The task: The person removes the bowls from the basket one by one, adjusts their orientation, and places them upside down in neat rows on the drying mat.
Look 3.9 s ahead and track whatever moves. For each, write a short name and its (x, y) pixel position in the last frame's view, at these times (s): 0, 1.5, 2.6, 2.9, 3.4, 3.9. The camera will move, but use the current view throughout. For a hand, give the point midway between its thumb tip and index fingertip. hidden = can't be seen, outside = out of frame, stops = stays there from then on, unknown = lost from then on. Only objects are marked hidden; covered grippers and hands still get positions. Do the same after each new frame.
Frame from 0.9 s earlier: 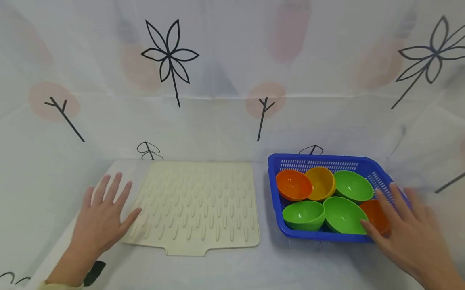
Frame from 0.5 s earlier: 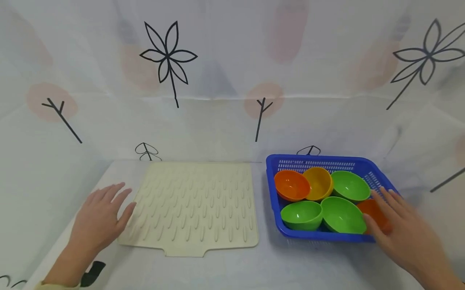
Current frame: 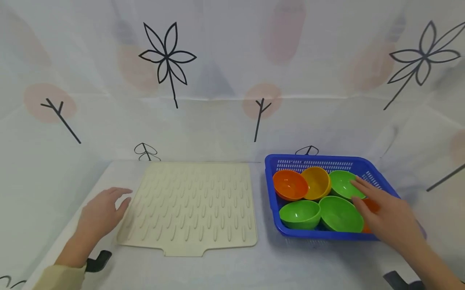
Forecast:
orange plastic bowl: (290, 185) (290, 185) (290, 186) (290, 186) (295, 179) (299, 171)
right hand: (359, 190) (313, 166) (307, 181) (309, 182) (314, 173) (321, 168)

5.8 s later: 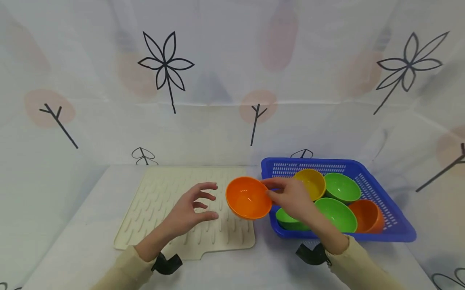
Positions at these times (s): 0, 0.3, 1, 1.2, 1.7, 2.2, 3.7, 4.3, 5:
orange plastic bowl: (248, 198) (243, 202) (238, 201) (236, 201) (234, 203) (232, 201) (228, 199) (222, 199) (210, 196)
left hand: (224, 200) (232, 205) (232, 202) (230, 203) (228, 205) (227, 207) (228, 206) (223, 199) (214, 198)
right hand: (270, 190) (265, 193) (262, 190) (260, 192) (259, 198) (258, 199) (245, 199) (240, 200) (228, 198)

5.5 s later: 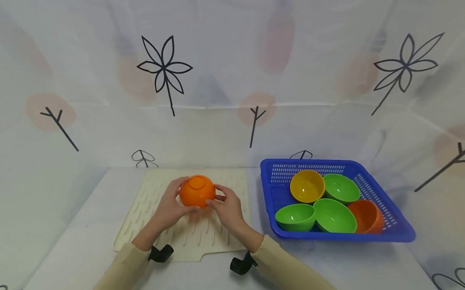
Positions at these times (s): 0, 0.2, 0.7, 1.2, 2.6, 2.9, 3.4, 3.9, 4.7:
orange plastic bowl: (197, 192) (192, 188) (173, 177) (164, 177) stops
left hand: (202, 193) (194, 189) (173, 179) (166, 178) stops
right hand: (215, 193) (208, 189) (190, 180) (180, 181) (209, 157) (246, 147) (308, 155) (321, 172) (326, 174)

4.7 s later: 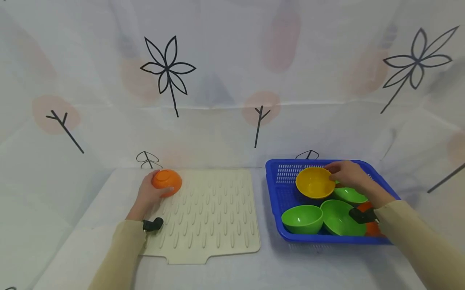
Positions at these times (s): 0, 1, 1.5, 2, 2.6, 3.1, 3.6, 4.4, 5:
yellow plastic bowl: (315, 183) (300, 172) (281, 177) (251, 187) (242, 190) (238, 189) (235, 190) (228, 188) (233, 197)
left hand: (170, 180) (174, 172) (199, 173) (230, 188) (240, 191) (235, 190) (233, 192) (227, 194) (232, 206)
right hand: (333, 175) (319, 165) (299, 169) (272, 178) (263, 182) (259, 181) (259, 182) (256, 180) (248, 191)

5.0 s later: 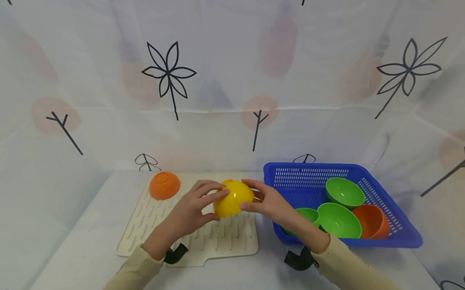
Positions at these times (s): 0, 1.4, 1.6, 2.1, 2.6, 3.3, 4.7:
yellow plastic bowl: (233, 198) (228, 205) (225, 202) (218, 197) (211, 191) (201, 187) (198, 185)
left hand: (231, 207) (227, 203) (225, 202) (219, 197) (212, 191) (204, 184) (202, 183)
right hand: (247, 193) (243, 198) (242, 198) (235, 196) (227, 190) (217, 185) (215, 192)

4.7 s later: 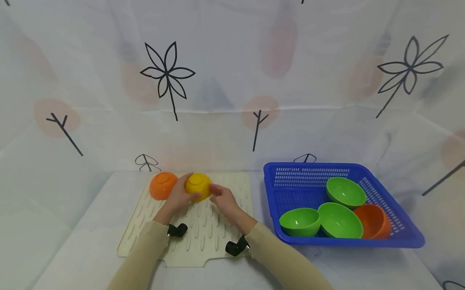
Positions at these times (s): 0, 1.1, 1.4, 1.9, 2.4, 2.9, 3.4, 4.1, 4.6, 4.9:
green plastic bowl: (300, 222) (300, 222) (300, 222) (300, 222) (300, 222) (300, 223) (302, 219) (299, 195) (297, 190) (292, 191)
right hand: (216, 192) (246, 196) (277, 188) (297, 181) (300, 203) (308, 211) (314, 207) (316, 184) (314, 180) (310, 181)

